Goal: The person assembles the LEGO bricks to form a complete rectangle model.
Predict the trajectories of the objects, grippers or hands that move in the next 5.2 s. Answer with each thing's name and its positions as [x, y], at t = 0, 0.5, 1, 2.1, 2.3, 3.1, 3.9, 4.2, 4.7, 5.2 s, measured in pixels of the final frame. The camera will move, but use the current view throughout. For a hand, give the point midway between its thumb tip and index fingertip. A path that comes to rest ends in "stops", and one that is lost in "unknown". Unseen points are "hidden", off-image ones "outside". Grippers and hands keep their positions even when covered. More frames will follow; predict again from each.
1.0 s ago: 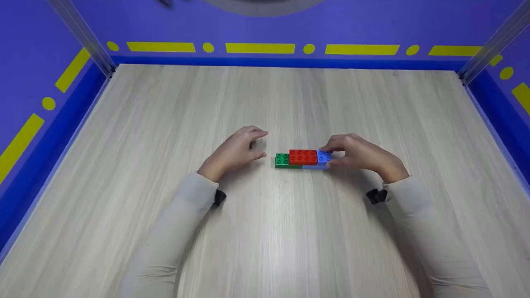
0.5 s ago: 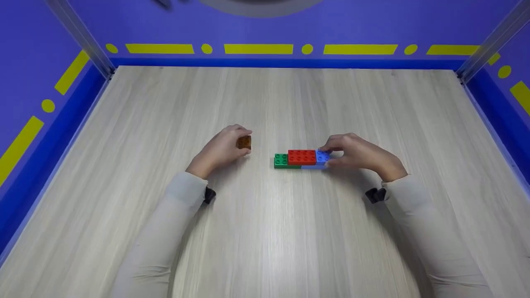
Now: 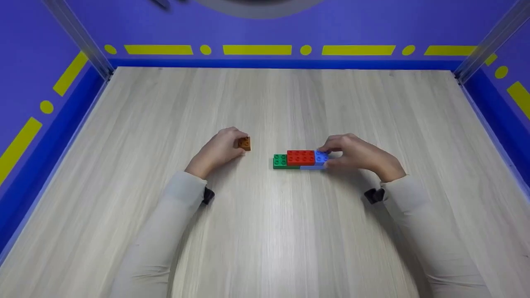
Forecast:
small orange LEGO brick: [244, 143] [245, 144] [249, 146] [269, 149] [271, 150] [278, 155] stops
left hand: [250, 147] [250, 147] [254, 149] [274, 153] [276, 154] [283, 159] stops

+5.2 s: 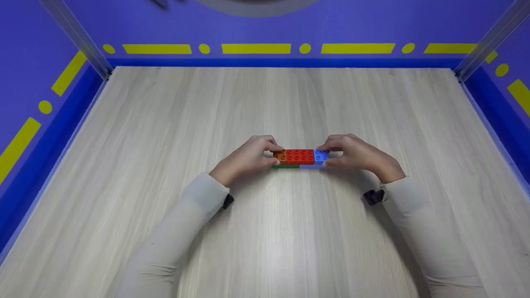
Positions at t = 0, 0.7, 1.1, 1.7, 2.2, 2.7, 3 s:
small orange LEGO brick: [280, 156] [279, 156] [279, 156] [280, 152] [279, 140] [280, 130] [280, 126]
red, green and blue LEGO assembly: [300, 158] [300, 158] [300, 158] [299, 156] [298, 145] [299, 135] [298, 131]
left hand: [285, 160] [285, 160] [285, 161] [285, 156] [282, 141] [282, 131] [280, 126]
right hand: [324, 161] [324, 161] [323, 161] [323, 159] [323, 145] [322, 132] [322, 127]

